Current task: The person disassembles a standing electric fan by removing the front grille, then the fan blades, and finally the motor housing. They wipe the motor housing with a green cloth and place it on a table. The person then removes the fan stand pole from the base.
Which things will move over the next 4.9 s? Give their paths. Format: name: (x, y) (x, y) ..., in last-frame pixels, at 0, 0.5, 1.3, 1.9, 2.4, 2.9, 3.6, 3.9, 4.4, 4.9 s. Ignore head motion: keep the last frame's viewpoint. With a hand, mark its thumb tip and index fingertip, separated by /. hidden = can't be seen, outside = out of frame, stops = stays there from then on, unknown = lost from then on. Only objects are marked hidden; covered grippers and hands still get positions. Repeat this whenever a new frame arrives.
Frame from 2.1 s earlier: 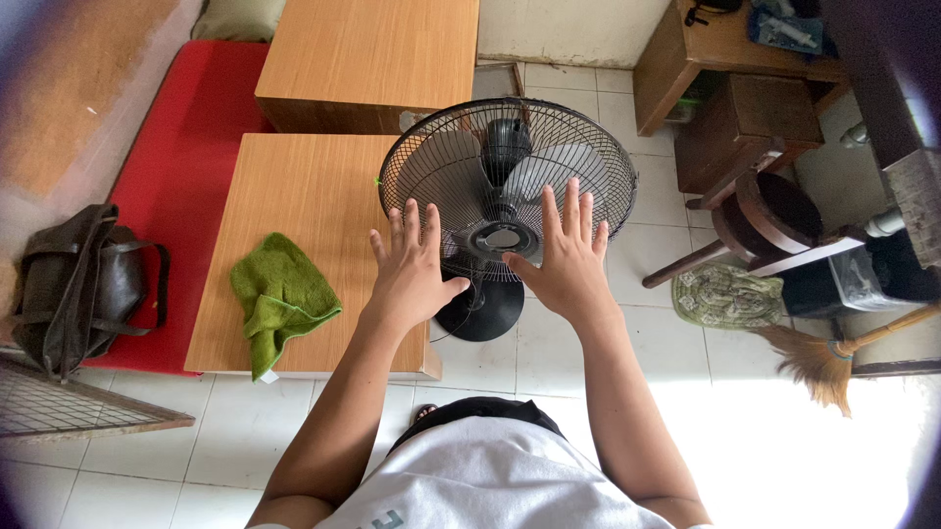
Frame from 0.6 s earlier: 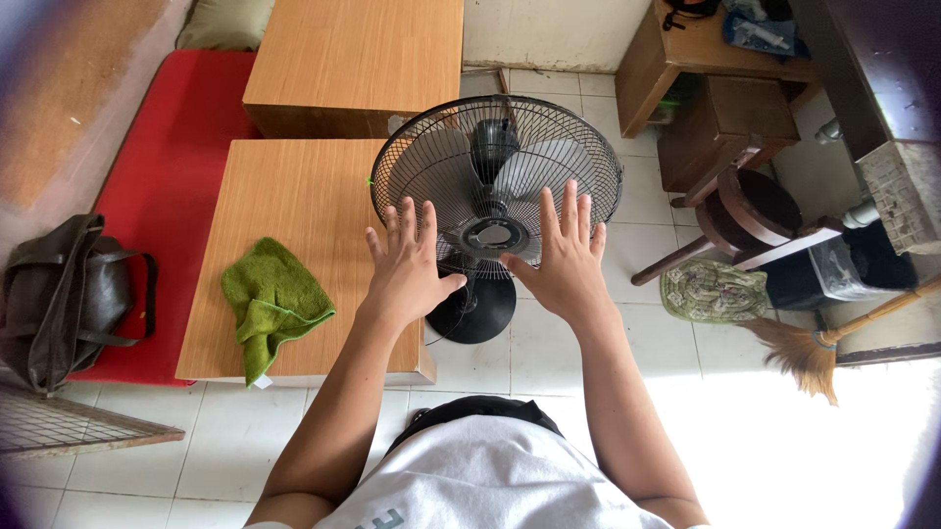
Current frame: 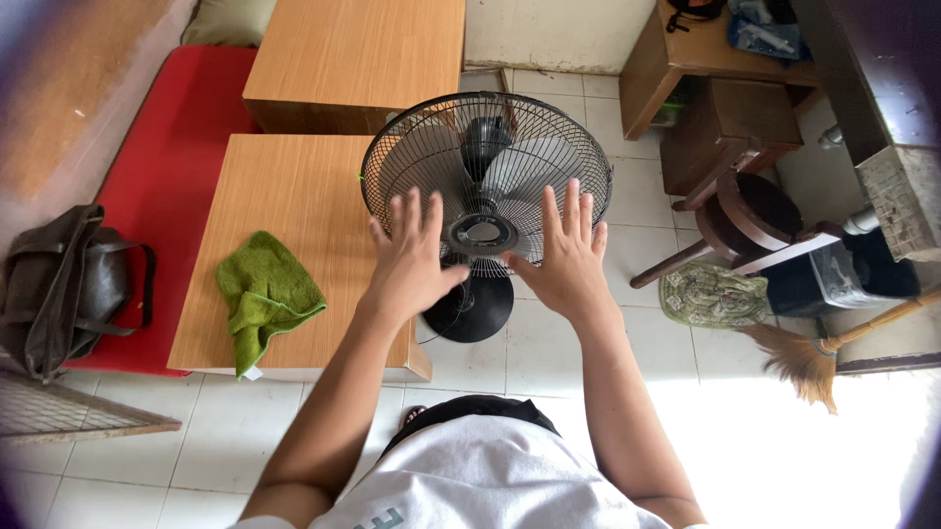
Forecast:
black wire front fan grille: (485, 191) (485, 191) (485, 182) (485, 185) (462, 184) (430, 187) (446, 165) (448, 174) (440, 178) (437, 179)
black standing electric fan: (481, 203) (481, 203) (494, 191) (486, 195) (453, 192) (424, 197) (401, 169) stops
left hand: (469, 270)/(432, 193) (524, 128)/(499, 75) (515, 102)/(487, 83) (515, 103)/(485, 86) (502, 96)/(469, 70) (445, 70)/(451, 58) (355, 216)/(377, 228) (378, 241)/(403, 252) (381, 245)/(390, 252) (380, 254)/(387, 258)
right hand: (504, 259)/(550, 189) (597, 212)/(598, 194) (599, 155)/(594, 164) (615, 195)/(602, 204) (549, 239)/(521, 251) (444, 126)/(499, 36) (421, 141)/(447, 48) (414, 143)/(437, 48) (397, 143)/(428, 48) (393, 139)/(426, 45)

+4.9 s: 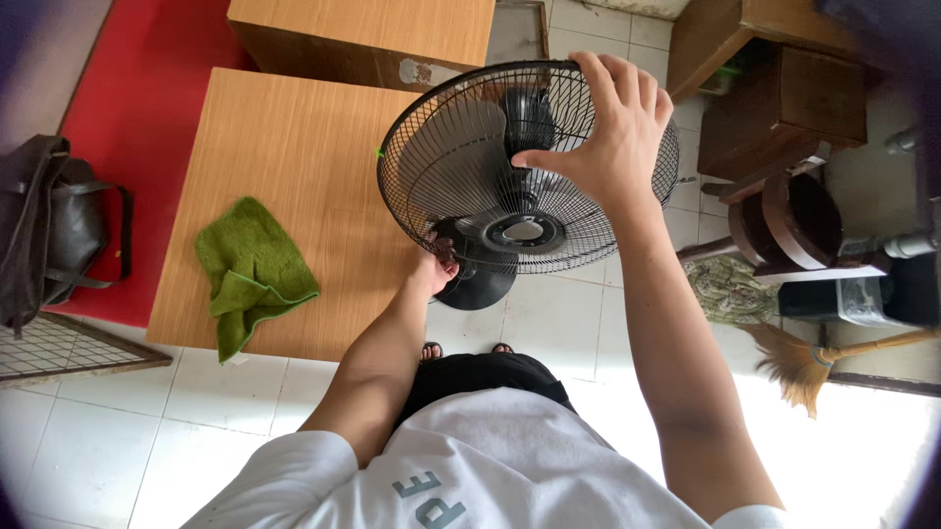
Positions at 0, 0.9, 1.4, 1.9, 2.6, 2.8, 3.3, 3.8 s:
black wire front fan grille: (525, 178) (524, 189) (519, 190) (533, 201) (577, 180) (560, 204) (517, 253) (413, 333)
black standing electric fan: (518, 191) (514, 203) (511, 206) (543, 202) stops
left hand: (437, 235)/(445, 241) (436, 246)/(443, 265) (443, 257)/(438, 270) (441, 262)/(459, 277) (468, 250)/(471, 262) (452, 249)/(459, 255) (396, 209)/(409, 209) (401, 165)/(386, 144)
right hand: (514, 159)/(583, 55) (531, 167)/(581, 66) (538, 167)/(593, 70) (670, 156)/(729, 122) (749, 121)/(742, 147) (718, 147)/(703, 180) (597, 282)/(593, 299) (517, 156)/(552, 120)

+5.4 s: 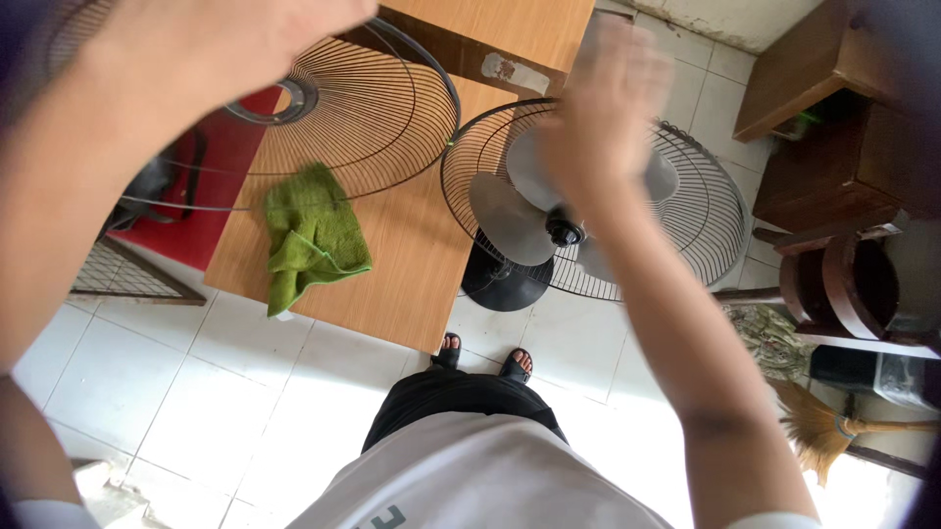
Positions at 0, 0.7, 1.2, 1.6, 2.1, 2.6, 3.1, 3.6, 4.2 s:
black wire front fan grille: (287, 100) (367, 246) (391, 228) (400, 211) (290, 240) stops
black standing electric fan: (573, 217) (578, 203) (574, 215) (473, 364) stops
left hand: (287, 12)/(331, 2) (255, 173)/(259, 147) (292, 146)/(292, 144) (312, 139)/(302, 133) outside unknown
right hand: (561, 115)/(580, 79) (495, 106)/(498, 113) (475, 132)/(464, 114) (696, 71)/(675, 34) outside (887, 36)/(881, 16) outside outside outside

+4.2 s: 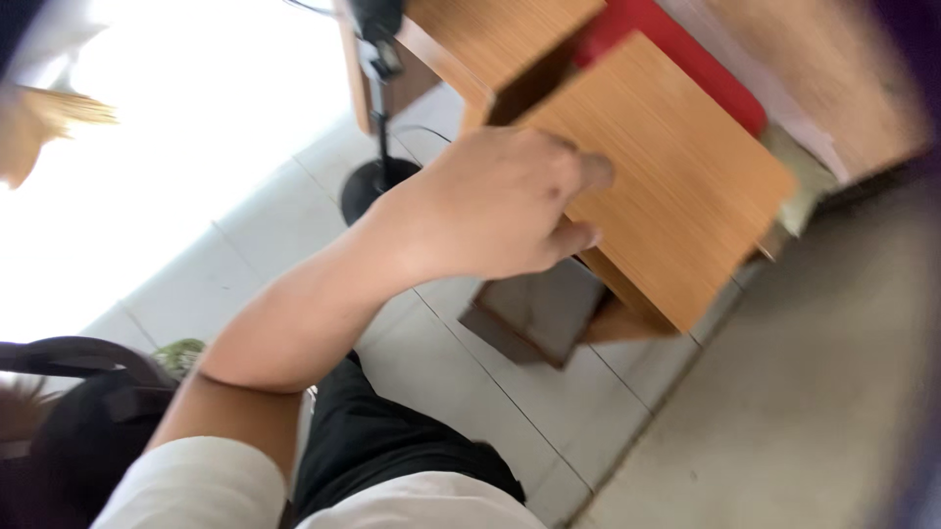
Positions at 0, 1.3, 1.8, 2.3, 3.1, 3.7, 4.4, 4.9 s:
black wire front fan grille: (522, 61) (522, 61) (522, 61) outside outside outside stops
left hand: (588, 230)/(591, 177) outside outside outside outside outside outside outside
right hand: (809, 386)/(841, 398) outside outside outside outside outside outside outside

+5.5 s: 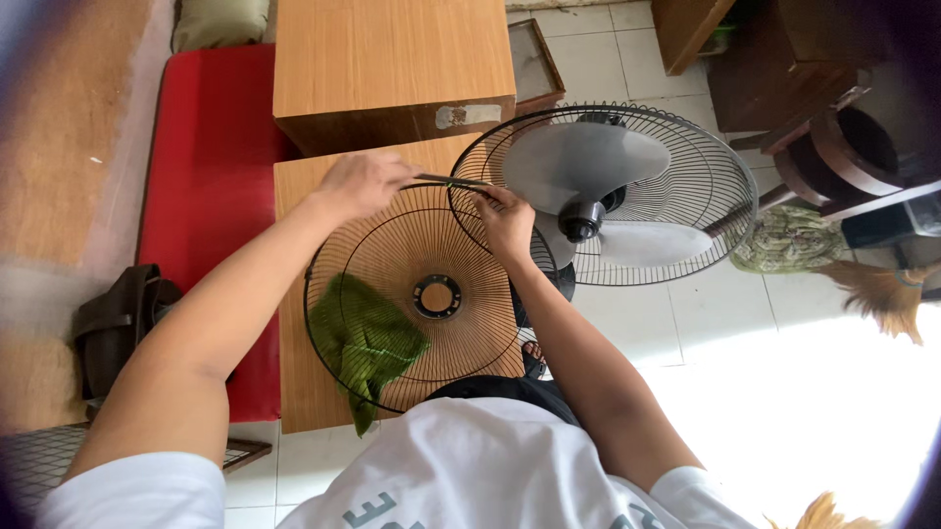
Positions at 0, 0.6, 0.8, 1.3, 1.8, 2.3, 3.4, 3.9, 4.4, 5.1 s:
black wire front fan grille: (434, 297) (429, 298) (430, 297) (408, 295) (414, 303) (415, 302) (408, 303) (392, 287) (392, 287) (363, 294)
black standing electric fan: (591, 213) (591, 213) (591, 213) (591, 213) (591, 213) (591, 213) (591, 213) (591, 213) (550, 222) (503, 235)
black-handled knife: (438, 179) (389, 188) (391, 175) (397, 179) (389, 180) (394, 179) (380, 182) (381, 223) (426, 195) (176, 327)
left hand: (405, 180)/(415, 173) (350, 195)/(359, 183) (361, 181)/(360, 178) (376, 182)/(358, 185) (364, 182)/(356, 182) (369, 181)/(360, 182) (372, 189)/(359, 193) (381, 235)/(377, 229) (444, 219)/(424, 207) (246, 345)/(225, 356)
right hand: (476, 197)/(482, 187) (478, 200)/(483, 193) (477, 200)/(483, 196) (472, 204)/(482, 213) (470, 206)/(483, 218) (469, 206)/(482, 221) (466, 213)/(483, 228) (472, 244)/(488, 199) (467, 129)/(472, 126) (431, 127)/(400, 126)

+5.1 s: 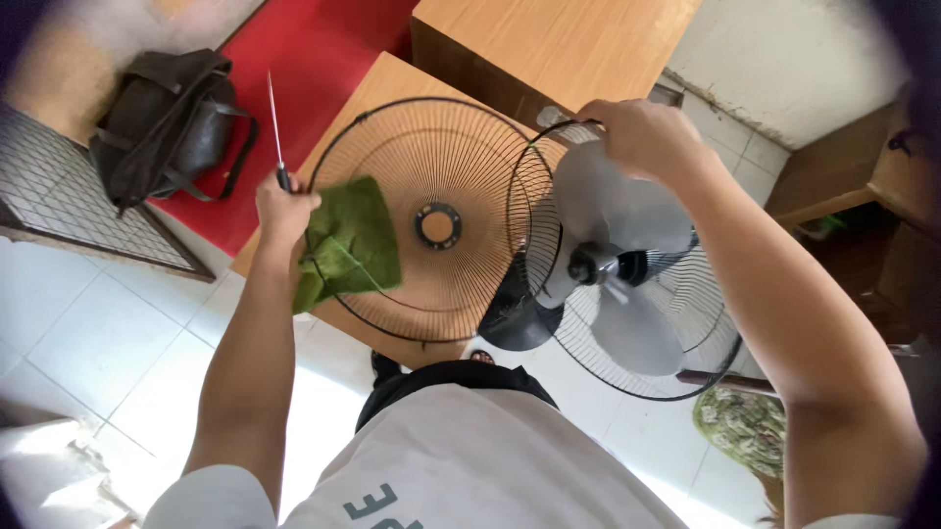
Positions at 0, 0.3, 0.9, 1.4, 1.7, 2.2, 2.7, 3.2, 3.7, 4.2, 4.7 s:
black wire front fan grille: (432, 223) (387, 193) (400, 267) (407, 285) (394, 286) (388, 284) (388, 275) (389, 281) (397, 283) (375, 289) (369, 264)
black standing electric fan: (606, 264) (620, 283) stops
black-handled knife: (276, 140) (245, 112) (296, 207) (498, 142) (488, 184) (460, 168) (472, 187) (470, 193) (467, 175) (460, 199) (468, 165)
left hand: (316, 195)/(296, 192) (289, 189)/(256, 186) (301, 263)/(299, 243) (475, 122)/(478, 116) (456, 172)/(455, 164) (440, 158)/(430, 152) (445, 171)/(445, 172) (451, 169)/(451, 173) (432, 137)/(433, 146) (454, 177)/(452, 178) (451, 126)/(453, 133)
right hand: (611, 134)/(584, 114) (572, 129)/(572, 133) (416, 240)/(435, 197) (381, 288)/(410, 224) (366, 296)/(390, 227) (397, 316)/(412, 236) (413, 315)/(427, 227) (396, 318)/(420, 230) (392, 327)/(415, 237) (385, 328)/(411, 235) (409, 271)/(440, 223)

